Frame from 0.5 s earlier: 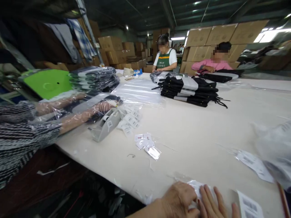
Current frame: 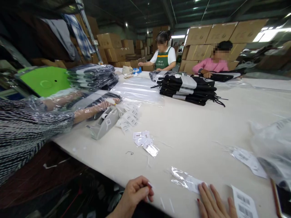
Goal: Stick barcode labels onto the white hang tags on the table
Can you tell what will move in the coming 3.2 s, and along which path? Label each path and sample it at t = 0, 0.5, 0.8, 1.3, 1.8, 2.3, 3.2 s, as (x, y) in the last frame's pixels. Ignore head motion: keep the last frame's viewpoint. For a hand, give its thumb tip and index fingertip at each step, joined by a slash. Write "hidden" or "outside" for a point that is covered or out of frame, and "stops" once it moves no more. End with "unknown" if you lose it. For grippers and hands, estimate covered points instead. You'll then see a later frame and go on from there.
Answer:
white hang tag in clear sleeve: (194, 184) (195, 185) (200, 187) (200, 187) (198, 185) (196, 186) (195, 194)
strip of barcode labels: (245, 205) (245, 205) (245, 205) (248, 211) (251, 212) (255, 213) (255, 213)
left hand: (149, 187)/(150, 188) (143, 198)/(143, 203) (142, 192)/(141, 186) (178, 190)/(177, 189) (185, 180)/(184, 173) (188, 186)/(185, 176) (191, 191)/(193, 188)

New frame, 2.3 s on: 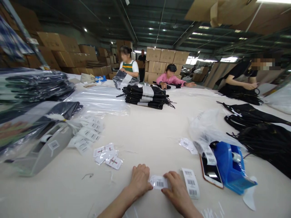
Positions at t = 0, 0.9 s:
white hang tag in clear sleeve: (157, 182) (154, 191)
left hand: (151, 186)/(149, 177) (153, 190)/(154, 185)
right hand: (166, 189)/(163, 178) (161, 184)/(161, 184)

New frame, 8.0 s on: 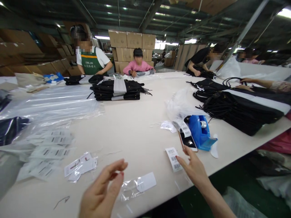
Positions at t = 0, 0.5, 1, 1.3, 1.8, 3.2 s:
strip of barcode labels: (174, 159) (163, 175) (163, 200) (161, 202) (165, 201) (162, 153)
left hand: (128, 177)/(125, 167) (165, 178)/(164, 177) (163, 201)/(164, 203) (163, 202)/(161, 206) (162, 204)/(162, 208) (163, 200)/(161, 195)
right hand: (177, 156)/(182, 147) (169, 177)/(171, 162) (165, 201)/(162, 190) (164, 200)/(161, 202) (172, 190)/(168, 191) (177, 217)/(176, 182)

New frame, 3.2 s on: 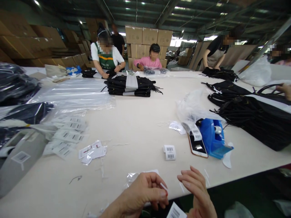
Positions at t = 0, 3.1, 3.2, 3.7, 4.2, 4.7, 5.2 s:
single barcode sticker: (176, 213) (158, 180) (155, 178) (152, 178) stops
left hand: (169, 198)/(166, 192) (101, 210)/(94, 203) (104, 206)/(100, 196) (143, 191)/(149, 187) (142, 191)/(148, 188) (143, 191)/(149, 181) (142, 192)/(149, 180)
right hand: (181, 217)/(184, 183) (161, 180)/(161, 184) (159, 178)/(160, 184) (154, 175)/(158, 183) (155, 175)/(158, 182) (154, 175)/(157, 183) (156, 179)/(156, 175)

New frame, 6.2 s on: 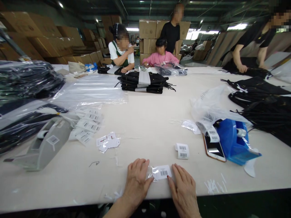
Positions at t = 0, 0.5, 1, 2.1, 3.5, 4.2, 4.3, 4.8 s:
white hang tag in clear sleeve: (161, 173) (157, 174) (158, 179) (166, 186) (168, 188) (158, 196) (159, 194) (172, 182)
single barcode sticker: (164, 173) (159, 174) (160, 180) (169, 185) (171, 186) (172, 184) stops
left hand: (149, 176)/(151, 163) (152, 176)/(151, 170) (152, 181)/(152, 181) (156, 186)/(153, 187) (161, 191)/(158, 192) (164, 188)/(161, 190) (165, 186)/(161, 189) (162, 187)/(159, 191)
right hand: (169, 179)/(171, 167) (162, 179)/(163, 167) (166, 178)/(164, 173) (175, 179)/(174, 177) (166, 182)/(169, 180) (168, 186)/(163, 184) (170, 185)/(164, 180) (174, 180)/(173, 180)

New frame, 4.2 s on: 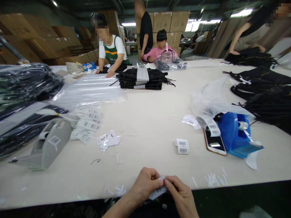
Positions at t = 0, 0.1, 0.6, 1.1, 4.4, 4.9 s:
white hang tag in clear sleeve: (158, 190) (158, 188) (171, 176) (179, 173) hidden hidden
white hang tag in clear sleeve: hidden hidden hidden hidden (174, 177) (166, 170)
single barcode sticker: (172, 178) (172, 178) (173, 176) (182, 174) hidden hidden
left hand: (164, 182)/(160, 184) (164, 181)/(160, 183) (162, 181)/(158, 186) (154, 174)/(158, 176) (166, 184)/(163, 184) (153, 169)/(151, 172)
right hand: (167, 180)/(163, 178) (169, 179)/(164, 175) (173, 174)/(172, 174) (183, 170)/(182, 168) unknown

